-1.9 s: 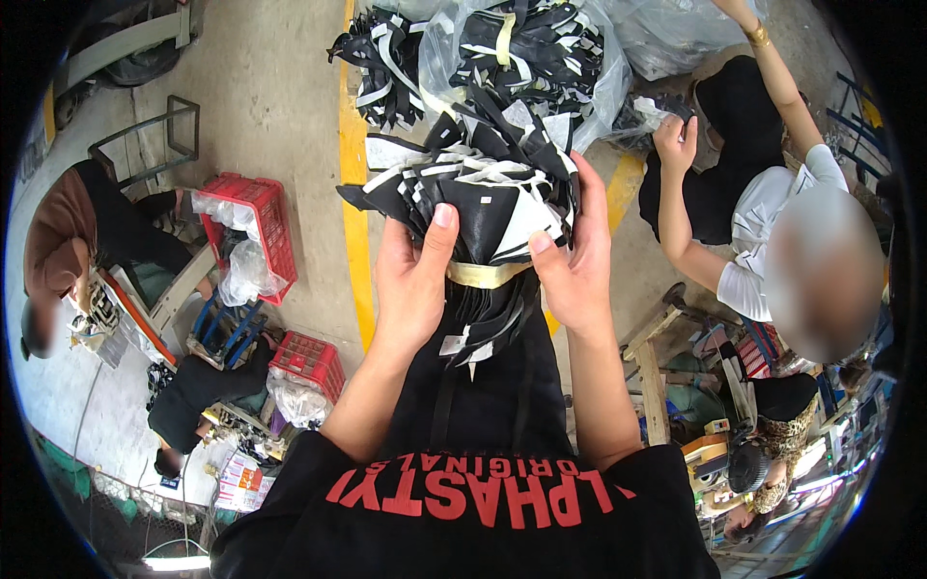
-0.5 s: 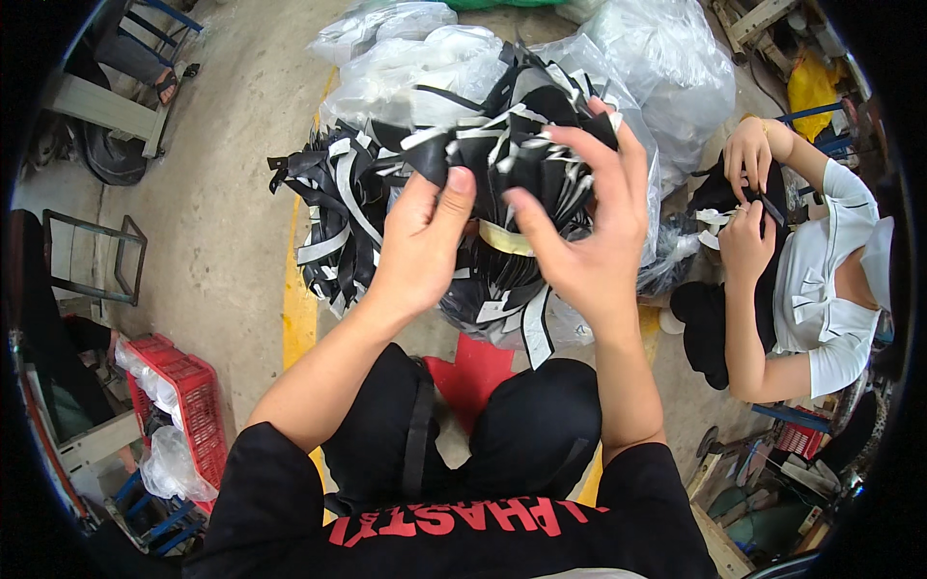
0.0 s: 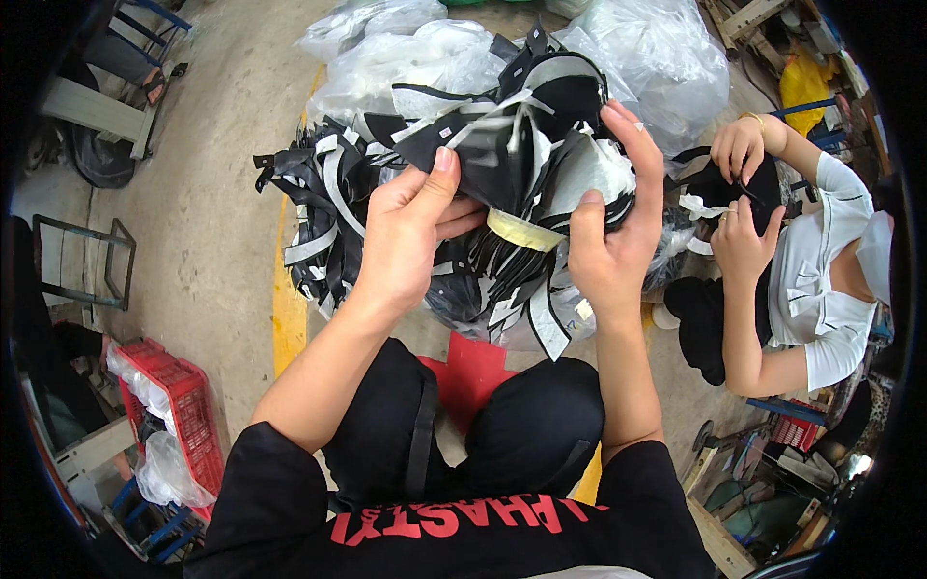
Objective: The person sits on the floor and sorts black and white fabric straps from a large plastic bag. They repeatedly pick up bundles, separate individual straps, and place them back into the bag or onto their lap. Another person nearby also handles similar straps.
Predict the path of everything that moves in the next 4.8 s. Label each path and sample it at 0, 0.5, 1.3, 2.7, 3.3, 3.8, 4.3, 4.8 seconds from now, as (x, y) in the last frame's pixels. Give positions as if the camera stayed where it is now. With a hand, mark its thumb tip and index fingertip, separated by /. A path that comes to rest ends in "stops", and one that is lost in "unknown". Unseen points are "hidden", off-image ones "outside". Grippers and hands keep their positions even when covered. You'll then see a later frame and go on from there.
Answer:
large taped bundle of black and white fabric pieces: (519, 188) (529, 189) (536, 218) (444, 237) (433, 255) (433, 265) (422, 265) (423, 293)
left hand: (443, 144)/(478, 172) (457, 158)/(493, 176) (538, 234)/(516, 172) (358, 174)/(413, 149) (383, 188)/(399, 178) (372, 154)/(386, 197) (373, 201)/(359, 253) (320, 249)/(321, 290)
right hand: (587, 197)/(598, 122) (575, 190)/(619, 159) (537, 303)/(620, 218) (530, 246)/(534, 171) (435, 275)/(504, 153) (533, 294)/(488, 276) (600, 440)/(502, 384) (616, 241)/(597, 227)

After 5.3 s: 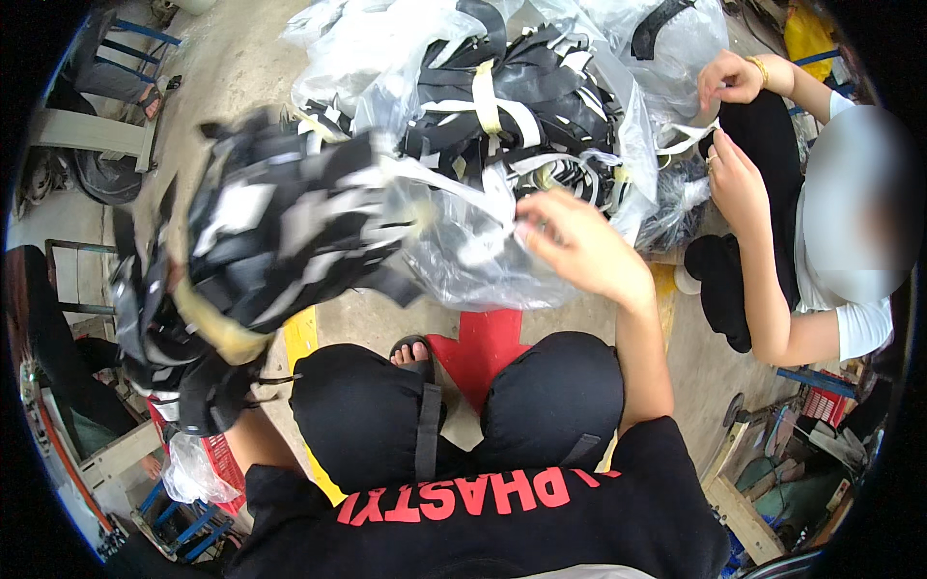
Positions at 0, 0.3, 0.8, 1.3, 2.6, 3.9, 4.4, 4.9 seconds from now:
large taped bundle of black and white fabric pieces: (246, 261) (290, 357) (379, 343) stops
taped bundle of black and white straps: (492, 98) (492, 98) (492, 98) (496, 112) (582, 230) (573, 228) (594, 263) (586, 262)
large clear plastic bag: (507, 166) (510, 182) (504, 191) (497, 167) (492, 155) stops
left hand: (164, 261)/(194, 236) (243, 330)/(246, 326) (278, 301)/(287, 299) (396, 210)/(388, 204) (538, 268)/(532, 126) (552, 250)/(558, 148) (521, 311)/(515, 280) (496, 303)/(495, 293)
right hand: (528, 233)/(526, 216) (522, 314)/(523, 306) (535, 250)/(524, 222) (530, 127)/(511, 74) (587, 279)/(635, 227) (631, 287)/(618, 191) (632, 286)/(668, 181) (669, 273)/(658, 247)

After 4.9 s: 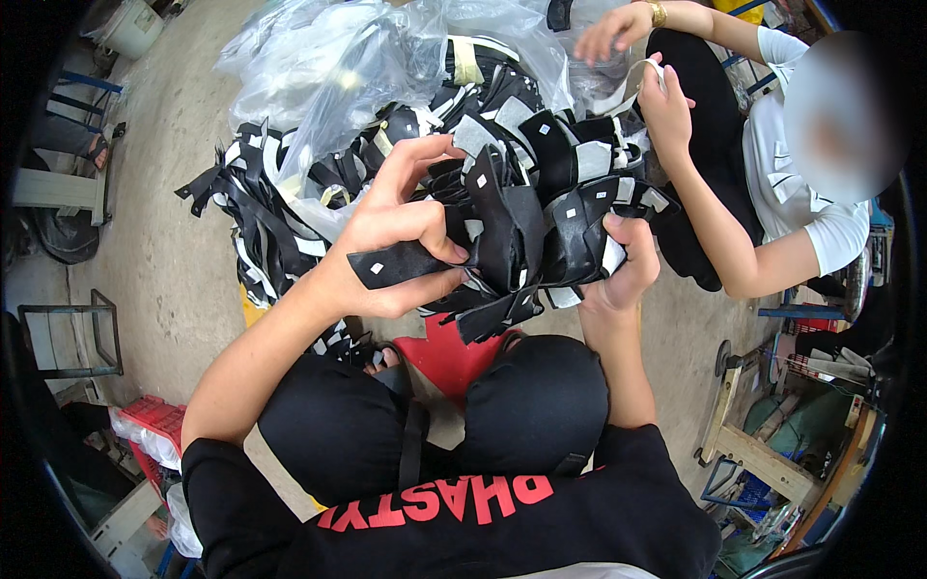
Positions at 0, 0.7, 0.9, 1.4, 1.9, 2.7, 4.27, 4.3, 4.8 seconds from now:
taped bundle of black and white straps: (529, 217) (533, 237) (528, 238) (526, 245) (538, 229) (498, 234) (505, 205) stops
left hand: (445, 275)/(440, 262) (474, 220)/(475, 145) (484, 200)/(498, 167) (483, 181)/(500, 160) (519, 221)/(512, 168) (465, 202)/(475, 186) (472, 204)/(481, 163) stops
right hand: (618, 215)/(601, 192) (627, 213)/(609, 202) (630, 217)/(614, 213) (604, 194)/(598, 182) (620, 162)/(619, 133) (547, 231)/(555, 155) (511, 300)/(494, 246) (511, 302)/(493, 247) (512, 304)/(501, 268)

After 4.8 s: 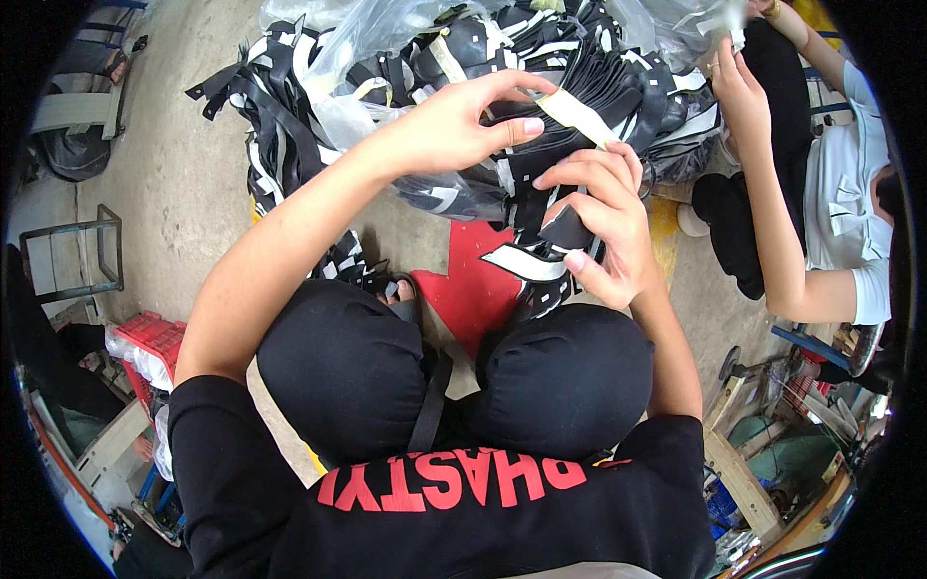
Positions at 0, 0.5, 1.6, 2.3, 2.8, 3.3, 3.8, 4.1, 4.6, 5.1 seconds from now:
taped bundle of black and white straps: (572, 145) (586, 145) (634, 195) (586, 256) stops
taped bundle of curved black and grey straps: (452, 55) (452, 55) (452, 55) (452, 55) (478, 64) (480, 70) (464, 58) (447, 42) (445, 40) (469, 8)
large clear plastic bag: (471, 98) (471, 98) (471, 98) (503, 108) (507, 100) (508, 90) stops
left hand: (533, 137)/(550, 89) (500, 163)/(560, 97) (556, 64)/(575, 38) (451, 143)/(482, 136) (475, 92)/(494, 20) (469, 103)/(477, 40) (448, 79)/(446, 16) (438, 63)/(426, 13) (445, 17)/outside outside
right hand: (568, 261)/(559, 217) (616, 188)/(582, 170) (699, 266)/(663, 266) (590, 242)/(577, 235) (590, 192)/(595, 190) (561, 101)/(530, 39) (561, 103)/(538, 27) (561, 103)/(546, 61) (559, 125)/(534, 96) (557, 87)/(511, 41)

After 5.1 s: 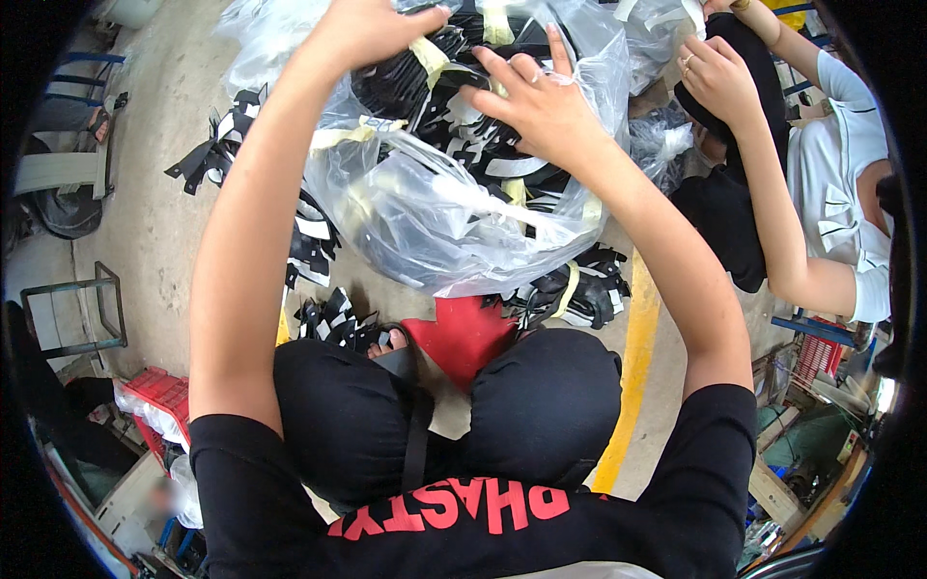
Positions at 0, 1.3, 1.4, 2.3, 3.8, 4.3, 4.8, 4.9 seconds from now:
taped bundle of curved black and grey straps: (423, 65) (494, 25) (494, 25) (536, 109) (655, 219) (530, 308) (478, 336) (478, 336)
large clear plastic bag: (463, 152) (463, 152) (463, 152) (463, 152) (463, 152) (463, 152) (460, 139) (448, 139)
left hand: (446, 16)/(410, 0) outside outside (459, 10)/outside (627, 183)/(631, 119) (477, 56)/(478, 56) (324, 43)/outside (316, 44)/outside
right hand: (522, 129)/(471, 91) (522, 17)/outside (514, 23)/outside (571, 281)/(625, 142) (647, 244)/(596, 250) (581, 354)/(558, 299) (537, 101)/(524, 104) (512, 42)/(523, 19)

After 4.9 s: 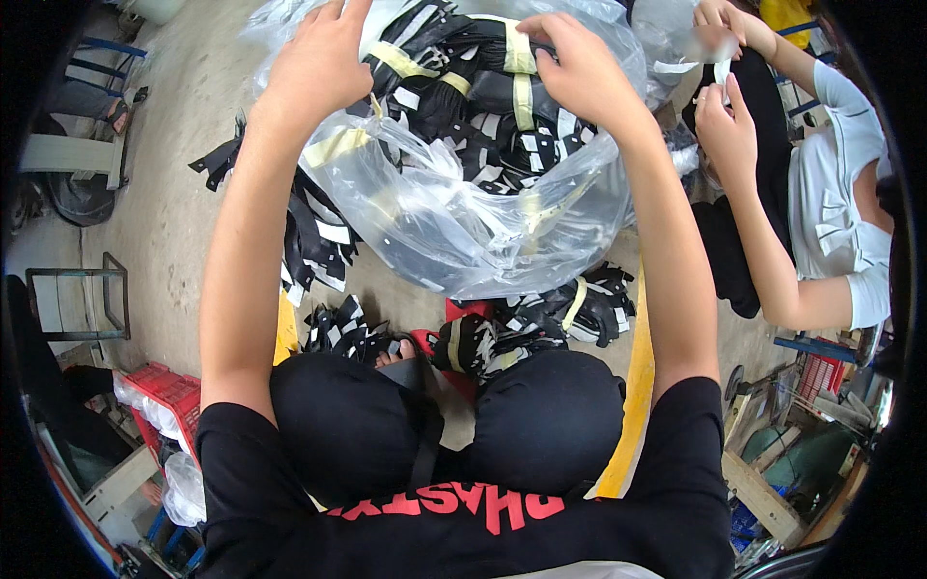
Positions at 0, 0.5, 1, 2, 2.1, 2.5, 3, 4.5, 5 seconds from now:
taped double bundle of white-backed black straps: (514, 48) (515, 48) (589, 91) (616, 234) (626, 228) (598, 228) (587, 189) (592, 299) (620, 326)
large clear plastic bag: (471, 152) (462, 144) (468, 143) (494, 162) (494, 162) (494, 162) (494, 162) (494, 162) (504, 154)
left hand: (348, 53)/outside (361, 49)/outside (379, 49)/outside (568, 178)/(619, 122) (558, 202)/(662, 137) (604, 198)/(628, 160) (595, 119)/(605, 143) (496, 84)/(502, 50) (522, 114)/(535, 64)
right hand: (533, 63)/(544, 41) (521, 76)/(525, 27) (577, 141)/(622, 64) (696, 238)/(632, 197) (705, 227)/(637, 185) (650, 196)/(572, 186) (659, 191)/(570, 188) (642, 317)/(647, 277) (583, 156)/(598, 114)

